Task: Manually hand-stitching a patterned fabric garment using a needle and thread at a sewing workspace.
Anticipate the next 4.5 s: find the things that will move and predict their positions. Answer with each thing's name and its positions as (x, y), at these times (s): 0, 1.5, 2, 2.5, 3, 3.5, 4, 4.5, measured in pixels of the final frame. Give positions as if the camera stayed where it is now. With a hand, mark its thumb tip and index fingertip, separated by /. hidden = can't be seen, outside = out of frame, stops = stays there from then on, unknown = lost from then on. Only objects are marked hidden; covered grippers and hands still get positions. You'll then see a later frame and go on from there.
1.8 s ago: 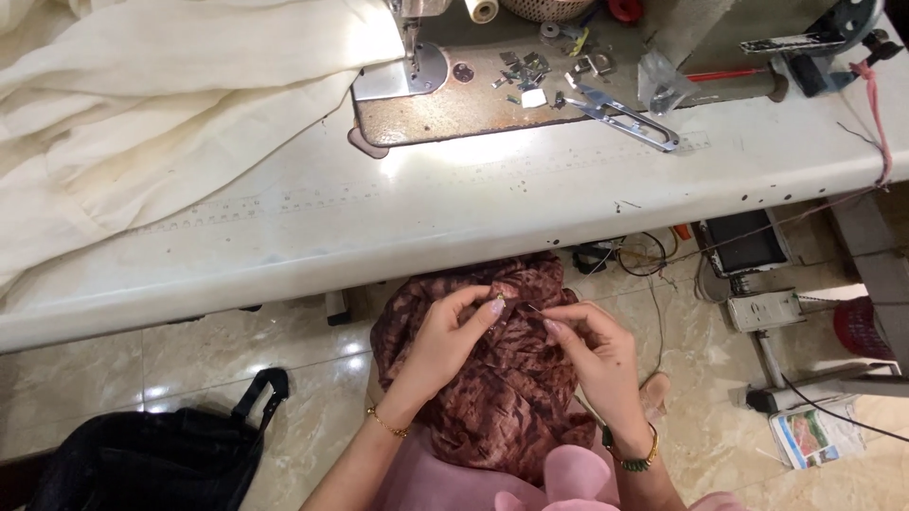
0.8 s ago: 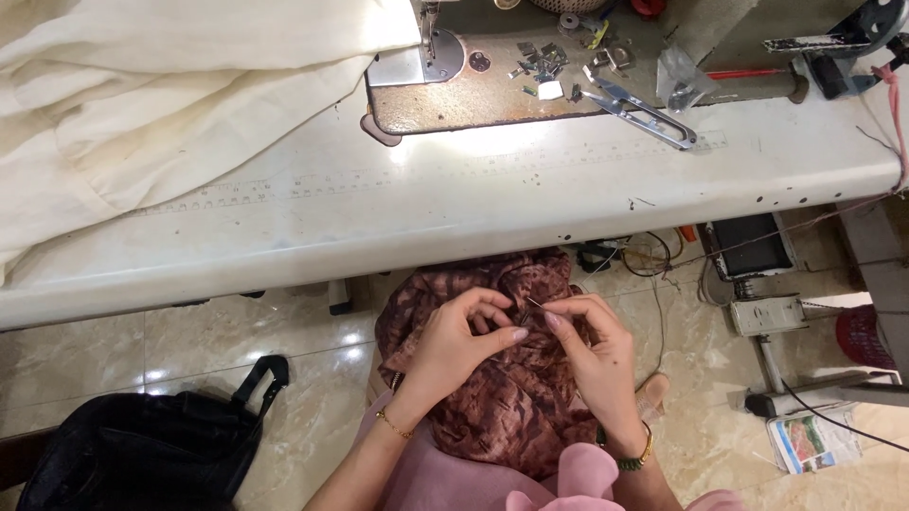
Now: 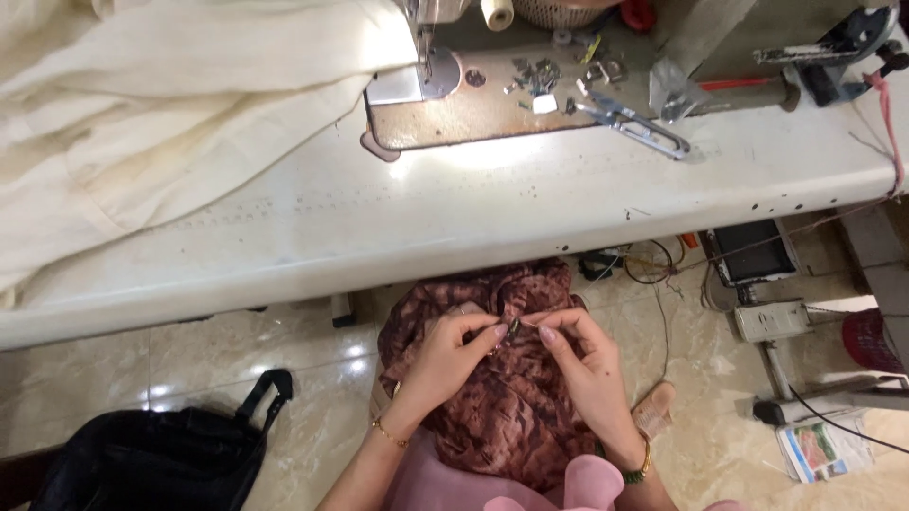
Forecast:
left hand: (503, 329)/(502, 327) (507, 328)/(505, 330) (506, 339)/(505, 338) (511, 346)/(510, 349) (518, 348)/(520, 343) (531, 348)/(534, 345) stops

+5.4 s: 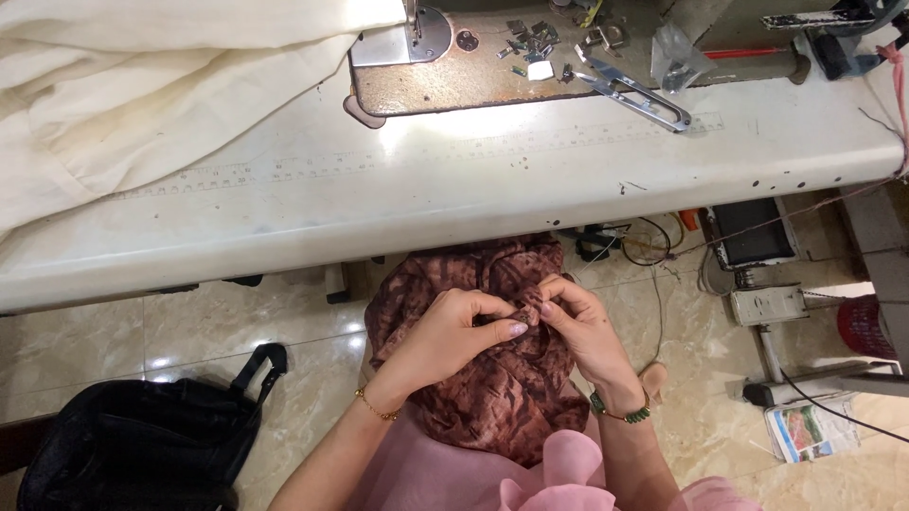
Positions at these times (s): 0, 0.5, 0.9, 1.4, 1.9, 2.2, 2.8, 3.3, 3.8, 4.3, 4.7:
left hand: (521, 328)/(522, 320) (521, 331)/(525, 322) (521, 330)/(524, 323) (517, 327)/(513, 320) (516, 326)/(516, 319) (518, 330)/(518, 322) (514, 327)/(514, 332) (514, 330)/(515, 332) (512, 327)/(513, 329) (500, 336)/(510, 329) (498, 335)/(509, 326)
right hand: (539, 306)/(537, 308) (538, 306)/(534, 310) (538, 306)/(534, 309) (540, 308)/(541, 311) (537, 308)/(537, 311) (534, 312)/(535, 313) (531, 322)/(525, 313) (529, 319)/(529, 317) (529, 318)/(527, 317) (530, 325)/(525, 316) (531, 329)/(523, 314)

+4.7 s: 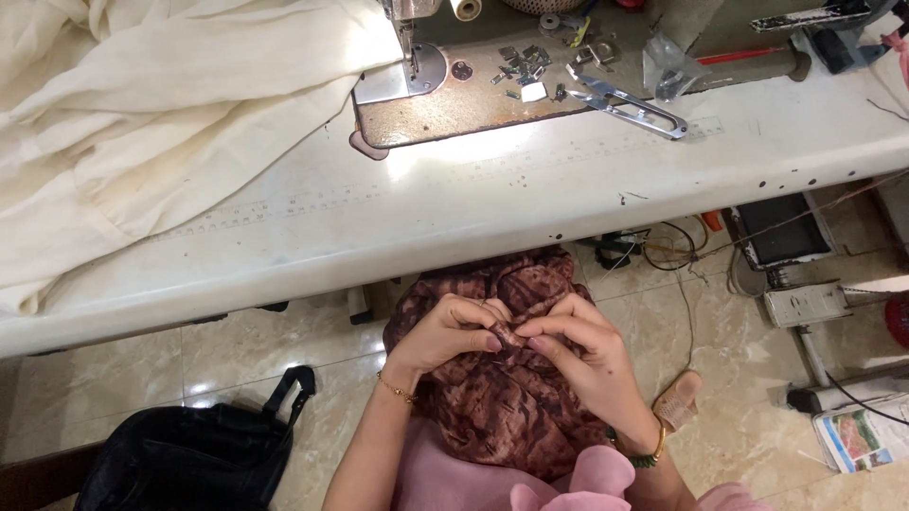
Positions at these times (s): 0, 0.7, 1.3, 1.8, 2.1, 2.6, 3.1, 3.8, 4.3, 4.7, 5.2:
sewing needle with thread: (514, 332) (518, 337) (522, 339) (518, 342) (504, 344) (509, 345) (528, 313) (541, 299) (514, 319) (511, 316) (509, 312)
left hand: (502, 349)/(513, 339) (503, 352)/(515, 343) (506, 355)/(516, 345) (501, 356)/(512, 347) (483, 354)/(498, 347) (483, 358)/(498, 350) (500, 337)/(510, 330) (517, 331)/(519, 322) (514, 324)/(513, 316) (514, 322)/(511, 318) (509, 318)/(503, 316)
right hand: (533, 342)/(524, 327) (537, 345)/(528, 332) (542, 351)/(530, 334) (533, 351)/(526, 336) (520, 354)/(514, 336) (523, 356)/(518, 338) (541, 324)/(538, 301) (542, 308)/(552, 295) (529, 327)/(531, 308) (555, 355)/(552, 353) (592, 319)/(593, 298)

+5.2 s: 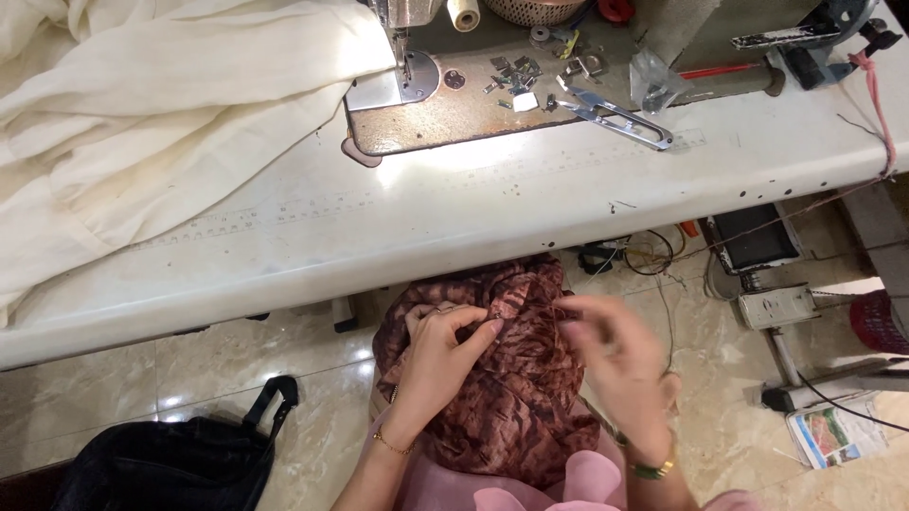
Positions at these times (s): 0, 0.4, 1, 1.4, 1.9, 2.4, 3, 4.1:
left hand: (499, 324)/(493, 322) (502, 327)/(497, 321) (500, 325)/(495, 318) (500, 326)/(493, 319) (500, 325)/(494, 324) (497, 327)/(492, 316) (471, 306)/(493, 320) (504, 334)/(505, 326)
right hand: (580, 324)/(581, 304) (525, 317)/(522, 309) (552, 311)/(544, 293) (540, 310)/(535, 307) (697, 292)/(687, 298) (707, 312)/(696, 314) (651, 276)/(654, 248) (521, 324)/(523, 309)

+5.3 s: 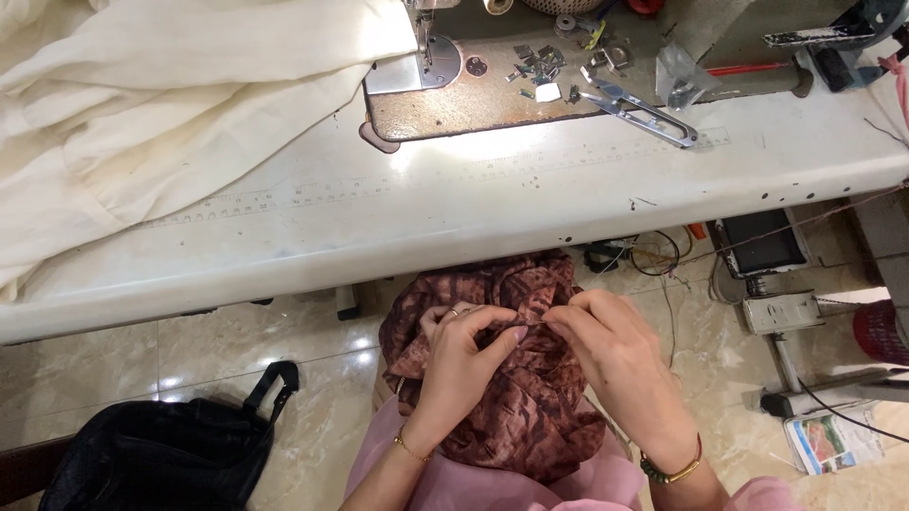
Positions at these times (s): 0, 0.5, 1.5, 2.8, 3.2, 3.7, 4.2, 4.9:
sewing needle with thread: (534, 324) (534, 323) (534, 328) (528, 332) (530, 332) (528, 333) (530, 341) (541, 341)
left hand: (525, 334)/(516, 322) (525, 335)/(516, 326) (532, 337)/(525, 321) (525, 329)/(518, 297) stops
right hand: (557, 332)/(553, 312) (558, 333)/(551, 312) (543, 337)/(537, 304) (543, 351)/(527, 339) (541, 329)/(529, 321) (536, 333)/(526, 321) (541, 329)/(526, 319) (562, 342)/(553, 347)

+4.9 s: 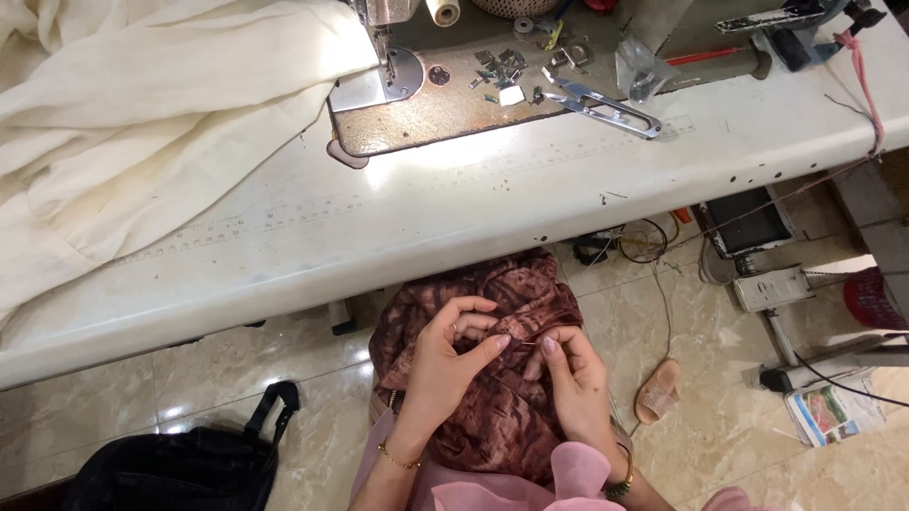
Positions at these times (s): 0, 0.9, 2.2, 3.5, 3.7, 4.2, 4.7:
sewing needle with thread: (527, 342) (539, 333) (524, 325) (692, 293) (666, 287) (530, 315) (611, 287)
right hand: (548, 341)/(539, 348) (552, 333)/(547, 337) (530, 334)/(542, 319) (697, 295)/(694, 297) (666, 297)/(671, 290) (541, 321)/(546, 311) (613, 289)/(609, 290)

